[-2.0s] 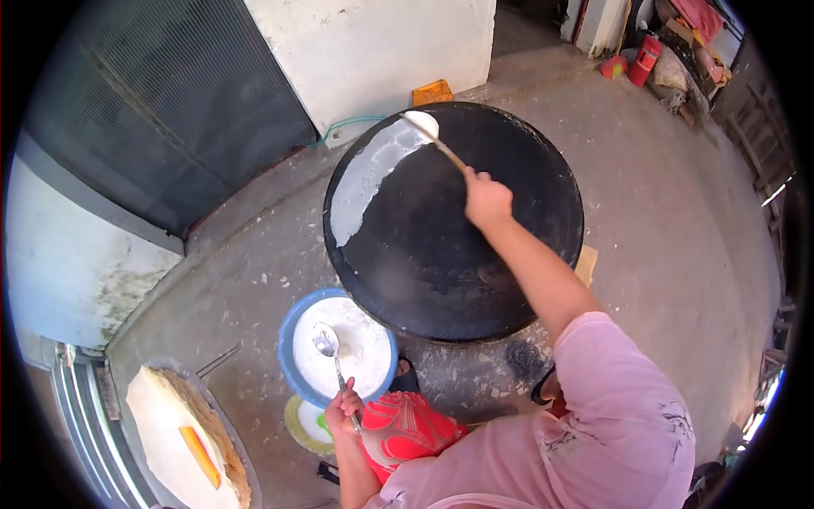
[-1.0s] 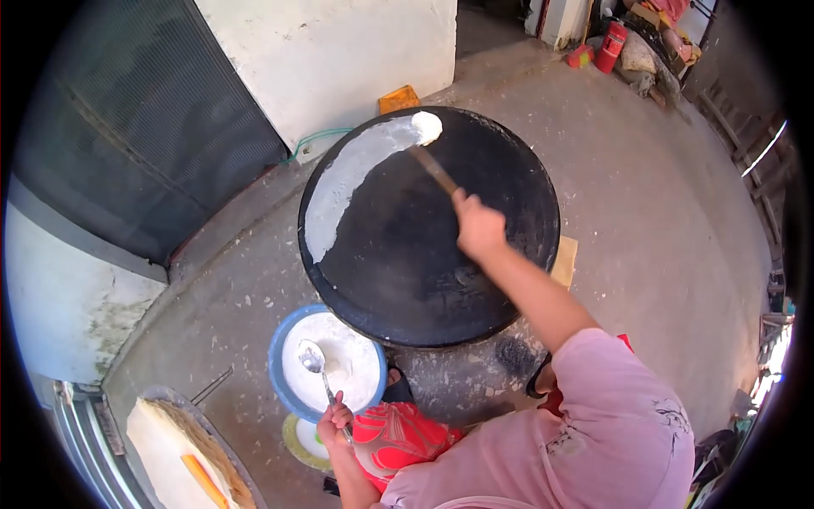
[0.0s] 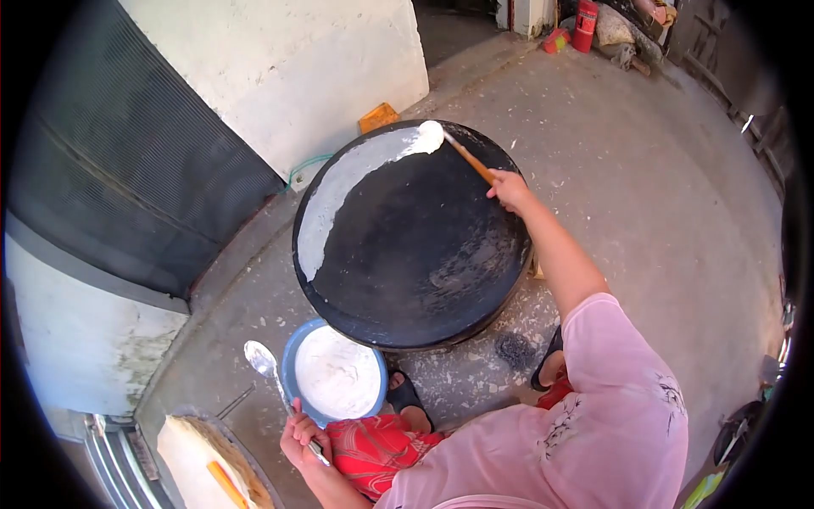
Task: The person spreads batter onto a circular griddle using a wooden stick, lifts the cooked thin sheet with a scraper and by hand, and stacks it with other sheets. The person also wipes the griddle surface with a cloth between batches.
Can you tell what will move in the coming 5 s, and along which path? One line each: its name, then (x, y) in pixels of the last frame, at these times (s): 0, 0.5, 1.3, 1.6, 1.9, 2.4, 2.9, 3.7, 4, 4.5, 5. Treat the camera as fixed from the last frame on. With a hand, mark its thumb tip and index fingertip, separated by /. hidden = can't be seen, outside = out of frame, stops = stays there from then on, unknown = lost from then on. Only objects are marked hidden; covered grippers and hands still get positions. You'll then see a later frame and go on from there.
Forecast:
long flat wooden stick: (481, 168) (473, 166) (420, 206) (448, 202) (410, 224) (399, 266) (427, 260) (340, 315) (338, 328) (367, 359) (364, 367)
metal ladle: (284, 397) (304, 389) (302, 391) (301, 391) (301, 392) (302, 393) (297, 398) (292, 408) (291, 412) stops
left hand: (292, 416)/(295, 400) (310, 407)/(317, 392) (306, 409)/(316, 395) (304, 408)/(314, 394) (306, 408)/(316, 395) (305, 408)/(315, 395) (301, 411)/(310, 400) (294, 418)/(304, 408) (293, 423)/(302, 412) stops
right hand: (494, 182)/(487, 170) (480, 186)/(470, 180) (437, 216)/(431, 209) (459, 220)/(455, 212) (430, 233)/(424, 225) (424, 270)/(416, 263) (451, 272)/(443, 262) (378, 358)/(374, 333) (354, 363)/(348, 331) (378, 393)/(377, 357) (381, 397)/(373, 368)

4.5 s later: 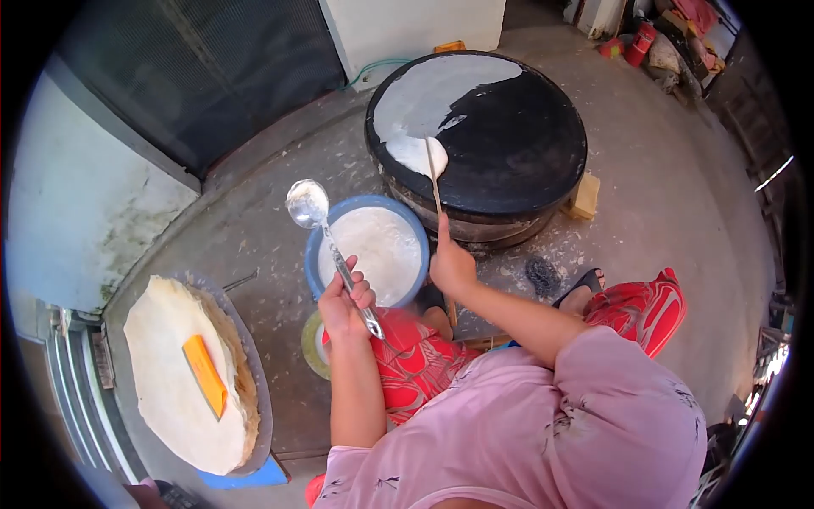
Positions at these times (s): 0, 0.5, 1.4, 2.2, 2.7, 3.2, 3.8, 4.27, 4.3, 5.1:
long flat wooden stick: (440, 214) (429, 227) (503, 222) (563, 208) (581, 188) (584, 165) (587, 146) (582, 111) (578, 107) (567, 109)
metal ladle: (337, 257) (338, 260) (357, 252) (371, 240) (379, 233) (384, 223) (392, 210) (394, 201) stops
left hand: (336, 271)/(353, 257) (336, 273)/(352, 260) (353, 264)/(371, 253) (366, 255)/(387, 244) (374, 246)/(393, 236) (378, 236)/(396, 224) (387, 225)/(405, 214) (389, 217)/(406, 205) stops
right hand: (441, 255)/(450, 214) (435, 268)/(439, 228) (509, 270)/(513, 230) (571, 243)/(565, 221) (586, 214)/(584, 191) (599, 189)/(595, 165) (604, 164)/(595, 150) (597, 127)/(585, 114) (594, 121)/(582, 108) (579, 117)/(571, 116)

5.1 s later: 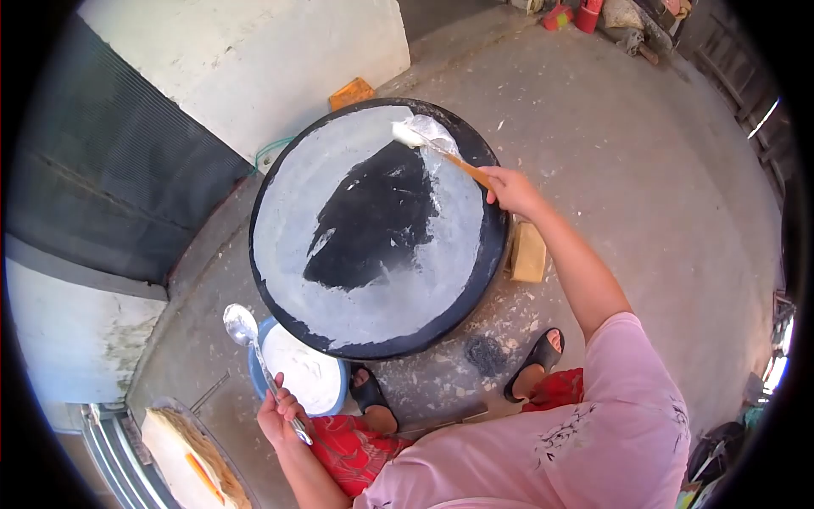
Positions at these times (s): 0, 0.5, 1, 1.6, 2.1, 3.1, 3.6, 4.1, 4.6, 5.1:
long flat wooden stick: (473, 171) (432, 190) (408, 225) (385, 247) (376, 286) (409, 264) (409, 293) (469, 224) (465, 239) (405, 305)
metal ladle: (266, 373) (263, 388) (258, 391) (258, 397) stops
left hand: (266, 390)/(278, 375) (265, 403)/(276, 389) (259, 407)/(269, 393) (259, 409)/(267, 397) (261, 409)/(270, 399) stops
right hand: (492, 180)/(482, 176) (449, 203)/(443, 195) (430, 235)/(423, 228) (413, 252)/(405, 241) (402, 294)/(395, 284) (439, 293)/(422, 268) (439, 322)/(428, 298) (483, 257)/(482, 239) (480, 256)/(473, 247) (427, 317)/(422, 306)

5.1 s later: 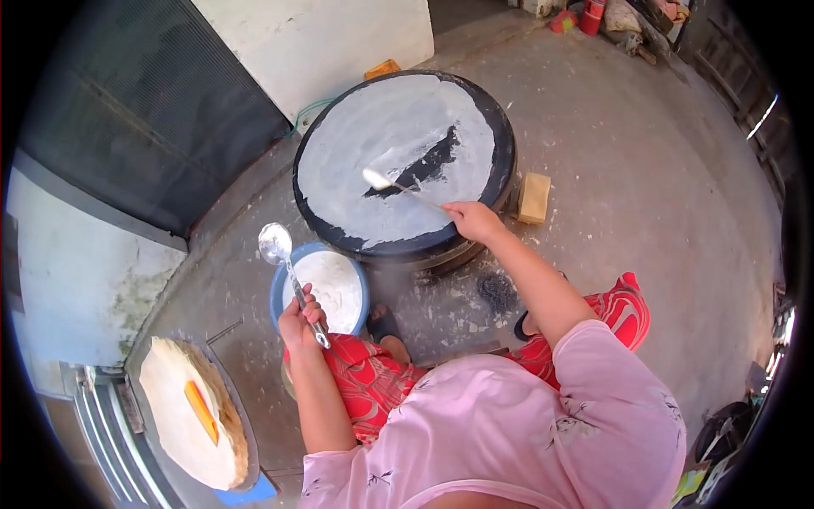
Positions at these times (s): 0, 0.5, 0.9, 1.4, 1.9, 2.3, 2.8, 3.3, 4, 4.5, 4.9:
long flat wooden stick: (432, 204) (418, 230) (452, 221) (494, 180) (502, 182) (488, 207) (485, 224) (427, 251) (419, 282) (483, 226) (474, 249)
metal ladle: (295, 284) (296, 286) (293, 286) (297, 284) (296, 284) (301, 276) (351, 270) (384, 258) (269, 281) (292, 344) (314, 307)
left hand: (293, 296)/(306, 285) (294, 297)/(306, 287) (291, 299)/(305, 288) (294, 298)/(308, 288) (295, 296)/(309, 286) (298, 293)/(315, 284) (349, 289)/(362, 285) (389, 272)/(398, 277) (263, 310)/(282, 290) (286, 348)/(290, 350) (307, 343)/(315, 334)
right hand: (451, 212)/(446, 207) (447, 255)/(433, 238) (478, 247)/(461, 225) (515, 213)/(505, 190) (527, 196)/(518, 189) (514, 221)/(506, 213) (499, 251)/(492, 241) (450, 278)/(442, 264) (449, 301)/(441, 283) (503, 262)/(497, 243) (494, 275)/(487, 259)

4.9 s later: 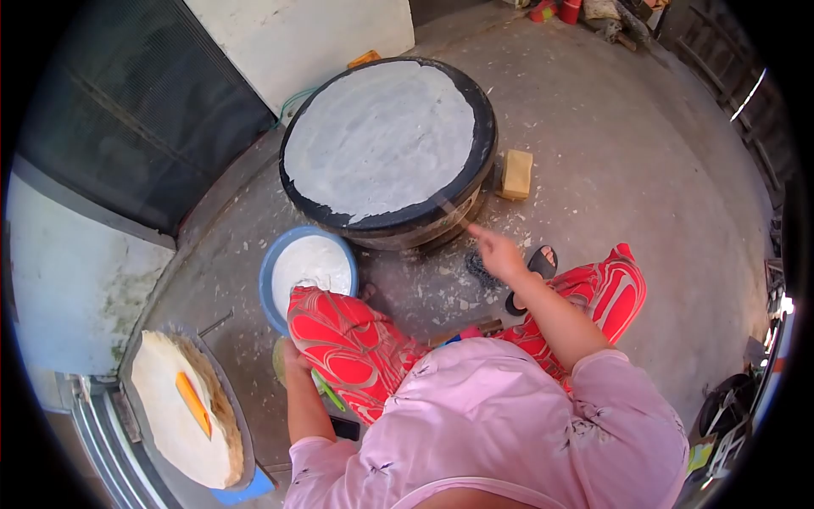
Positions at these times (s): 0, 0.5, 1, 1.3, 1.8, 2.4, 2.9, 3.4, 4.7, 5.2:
long flat wooden stick: (460, 218) (477, 170) (470, 143) (456, 146) (466, 170) (445, 162) (399, 162) (392, 159) (280, 339) (296, 349)
green plastic spatula: (331, 393) (331, 393) hidden hidden hidden hidden hidden hidden (304, 375) (298, 381)
left hand: (297, 324)/(305, 315) (300, 349)/(305, 342) (280, 350)/(274, 338) (293, 343)/(277, 330) (293, 343)/(278, 329) (290, 342)/(276, 329) (288, 341)/(273, 328) (289, 340)/(274, 327) (332, 386)/(328, 388) (329, 389)/(335, 389)
right hand: (482, 242)/(474, 227) (485, 199)/(485, 178) (481, 161)/(475, 151) (469, 164)/(463, 152) (476, 204)/(466, 189) (462, 204)/(461, 177) (419, 175)/(411, 171) (421, 175)/(414, 161) (293, 326)/(292, 320) (305, 336)/(308, 332)

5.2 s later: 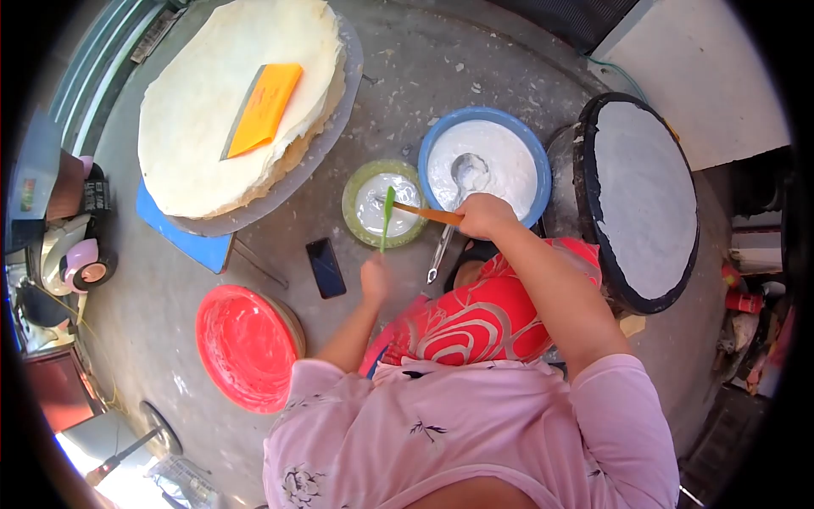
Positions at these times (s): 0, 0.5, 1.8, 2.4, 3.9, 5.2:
long flat wooden stick: (443, 216) (445, 210) (551, 176) (528, 193) (514, 196) (514, 196)
orange plastic scraper: (261, 109) (261, 109) (261, 109) (274, 98) (689, 297) (625, 85)
left hand: (386, 256)/(386, 261) (385, 252)/(386, 253) (391, 239)/(380, 215) (280, 125)/(253, 124) (589, 264)/(584, 224) (628, 226)/(601, 196)
right hand: (470, 225)/(468, 221) (478, 218)/(463, 213) (574, 211)/(570, 194) (531, 250)/(530, 242) (691, 302)/(702, 308) (640, 89)/(635, 71)

